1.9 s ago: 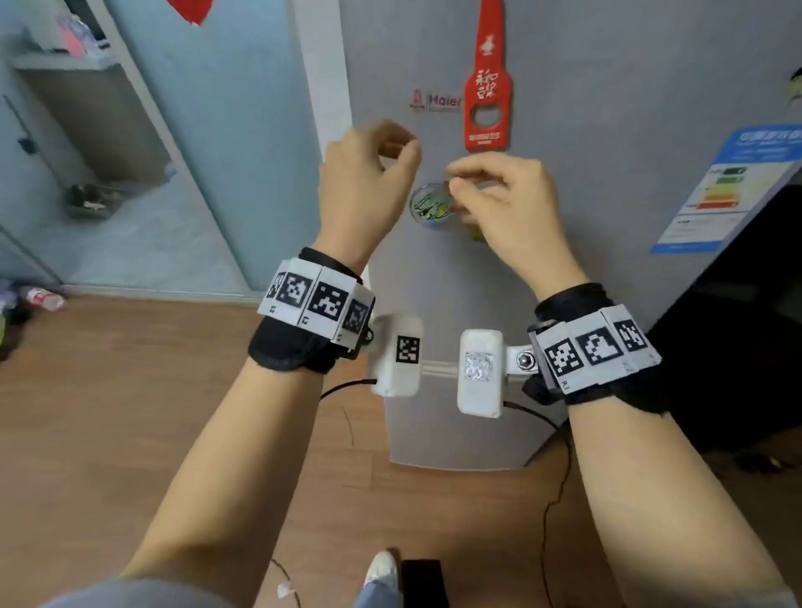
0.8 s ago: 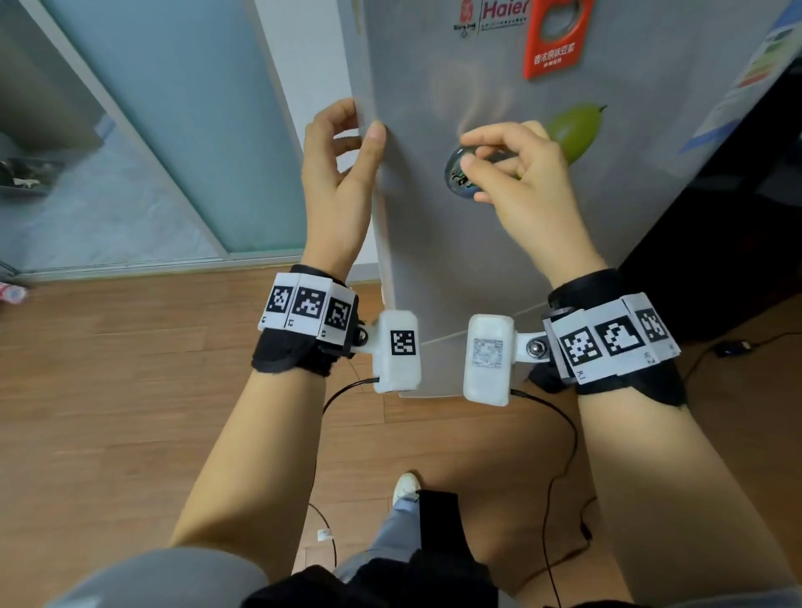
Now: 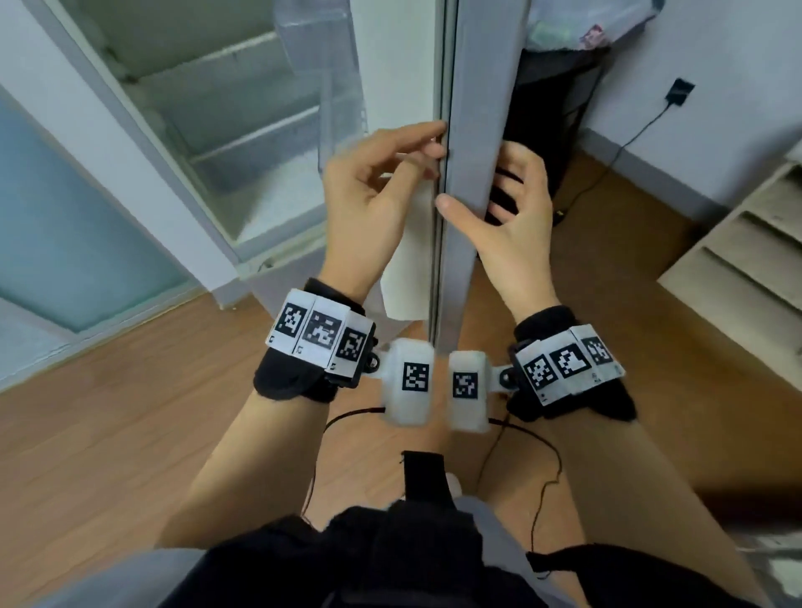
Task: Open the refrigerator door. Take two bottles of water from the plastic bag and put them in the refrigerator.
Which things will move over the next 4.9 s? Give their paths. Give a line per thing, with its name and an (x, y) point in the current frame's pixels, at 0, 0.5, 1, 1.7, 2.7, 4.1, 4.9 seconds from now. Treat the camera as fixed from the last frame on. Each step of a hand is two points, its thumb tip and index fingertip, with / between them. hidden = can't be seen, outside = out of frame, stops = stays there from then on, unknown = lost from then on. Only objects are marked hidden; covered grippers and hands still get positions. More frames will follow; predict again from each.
grey refrigerator door: (432, 150) (574, 109) (579, 38) (558, 13) (572, 80) stops
left hand: (410, 167)/(433, 124) (541, 81)/(566, 24) (731, 23)/outside outside outside (595, 6)/(574, 4) outside
right hand: (439, 200)/(490, 152) (674, 141)/(697, 115) (688, 113)/(679, 104) (706, 48)/(688, 52) outside/(797, 3) outside (601, 5)/(595, 18)

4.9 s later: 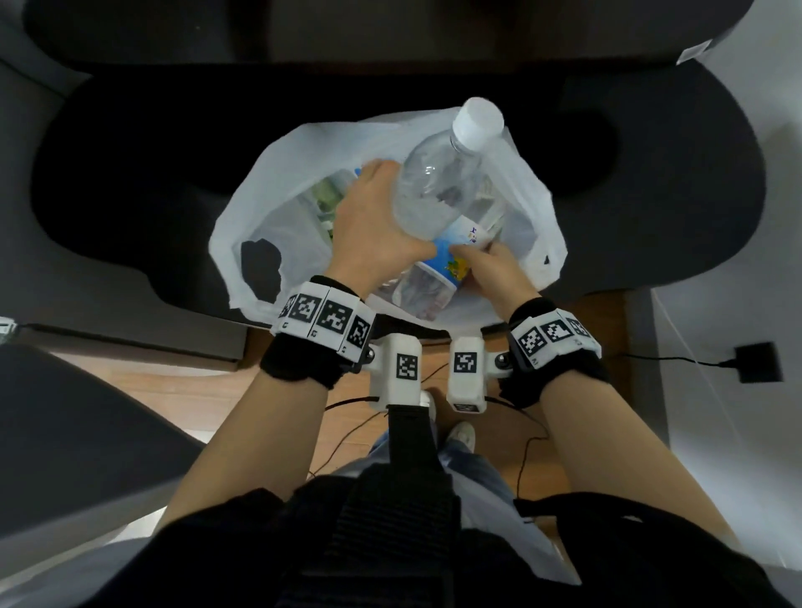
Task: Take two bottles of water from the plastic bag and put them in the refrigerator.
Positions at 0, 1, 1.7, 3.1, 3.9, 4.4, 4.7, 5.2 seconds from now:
clear water bottle with blue label: (432, 194) (310, 168) outside outside outside outside outside outside
clear water bottle with blue label: (449, 257) (436, 192) outside outside outside outside outside outside
left hand: (440, 243)/(405, 188) (378, 206)/(288, 135) outside outside outside outside outside outside
right hand: (443, 247)/(452, 248) (392, 251)/(436, 182) outside/(99, 581) outside outside outside outside outside

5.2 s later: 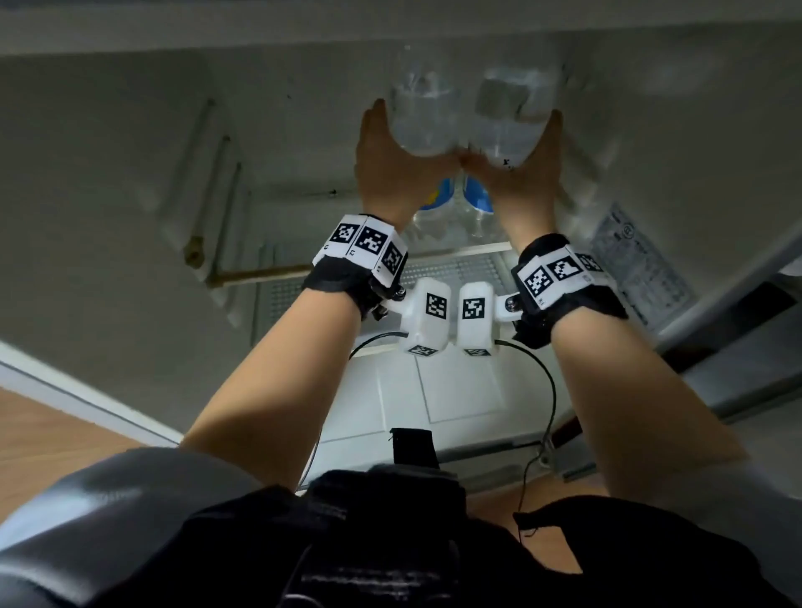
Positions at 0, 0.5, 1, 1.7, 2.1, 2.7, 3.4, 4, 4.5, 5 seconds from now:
clear water bottle with blue label: (426, 132) (435, 139) (440, 120) (439, 118) (438, 121) hidden hidden hidden hidden hidden
left hand: (468, 149)/(404, 115) (452, 212)/(415, 163) (468, 185)/(418, 148) (467, 184)/(419, 149) (460, 207)/(408, 173) (597, 411)/(619, 414) outside outside outside outside
right hand: (468, 150)/(536, 111) (462, 208)/(498, 178) (453, 182)/(501, 152) (450, 186)/(504, 152) (473, 201)/(506, 187) (631, 445)/(631, 435) outside outside outside outside

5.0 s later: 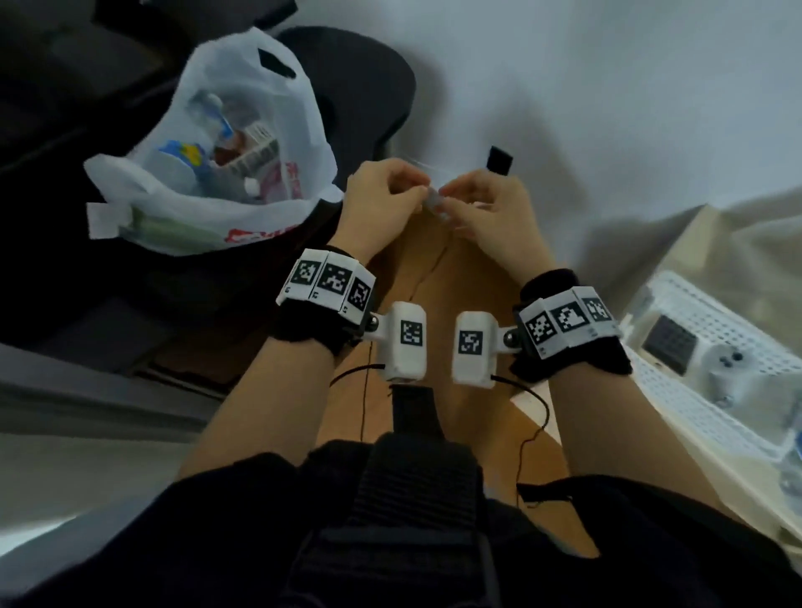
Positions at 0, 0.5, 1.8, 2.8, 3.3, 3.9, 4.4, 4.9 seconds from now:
clear water bottle with blue label: (182, 163) (182, 163) (212, 141) (104, 60) (128, 47) (123, 79) (121, 47) (116, 224)
clear water bottle with blue label: (257, 188) (257, 188) (257, 188) (200, 148) (237, 131) (233, 142) (229, 71) (230, 172)
left hand: (424, 188)/(428, 182) (267, 113)/(268, 114) (227, 162)/(186, 170) (153, 97)/(123, 102) (174, 97)/(146, 88) (168, 126)/(153, 120) (190, 95)/(170, 98) (235, 253)/(187, 251)
right hand: (441, 201)/(440, 194) (311, 113)/(303, 113) (251, 131)/(247, 135) (196, 126)/(225, 141) (185, 82)/(209, 80) (214, 150)/(210, 114) (203, 72)/(203, 35) (208, 189)/(161, 144)

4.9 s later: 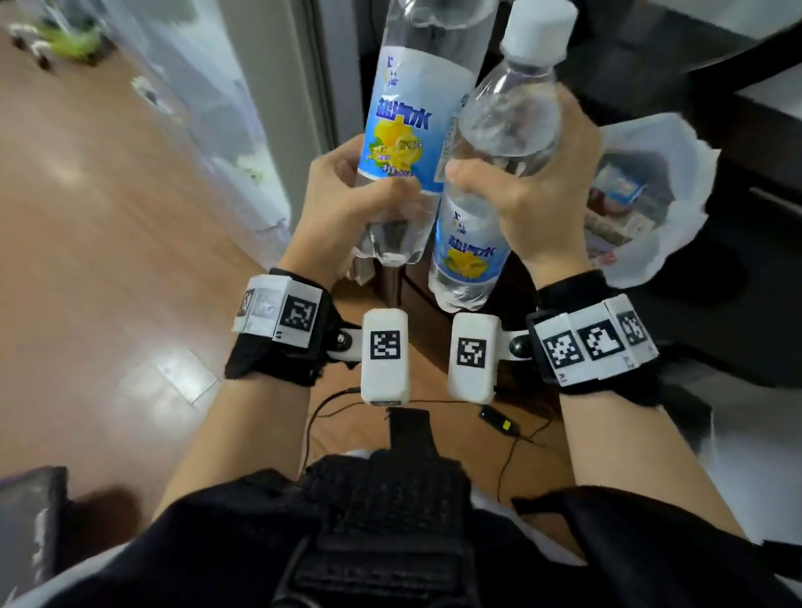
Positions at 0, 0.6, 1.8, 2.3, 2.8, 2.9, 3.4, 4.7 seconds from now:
clear water bottle with blue label: (416, 115) outside outside outside outside outside outside outside
clear water bottle with blue label: (493, 169) outside outside outside outside outside outside outside
left hand: (422, 191)/(420, 165) outside outside outside outside outside outside outside
right hand: (456, 152)/(490, 118) outside outside outside outside outside outside outside

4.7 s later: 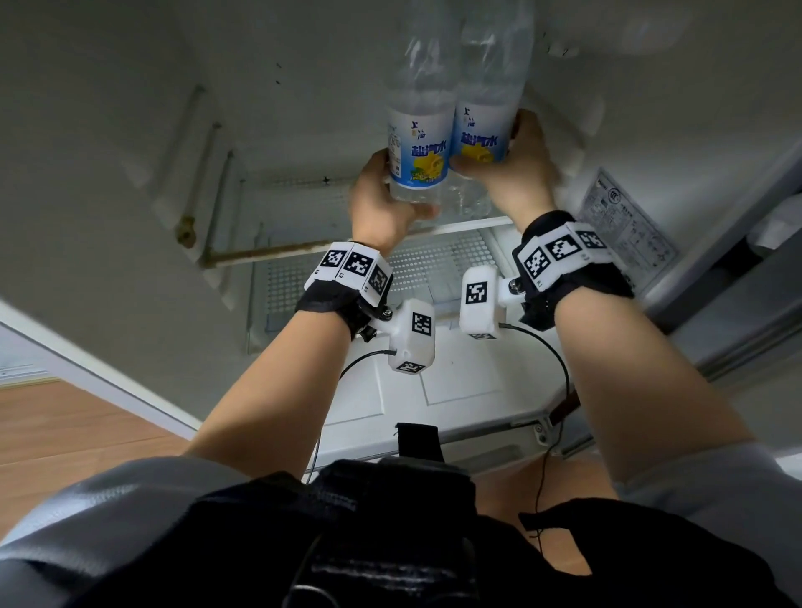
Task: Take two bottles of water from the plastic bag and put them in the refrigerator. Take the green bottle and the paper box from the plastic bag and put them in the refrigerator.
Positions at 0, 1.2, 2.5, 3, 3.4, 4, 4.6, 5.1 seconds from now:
left hand: (441, 207)/(401, 163) (444, 201)/(404, 154) (743, 479)/outside outside outside outside outside outside
right hand: (440, 162)/(489, 131) (445, 183)/(483, 150) outside outside outside outside outside outside

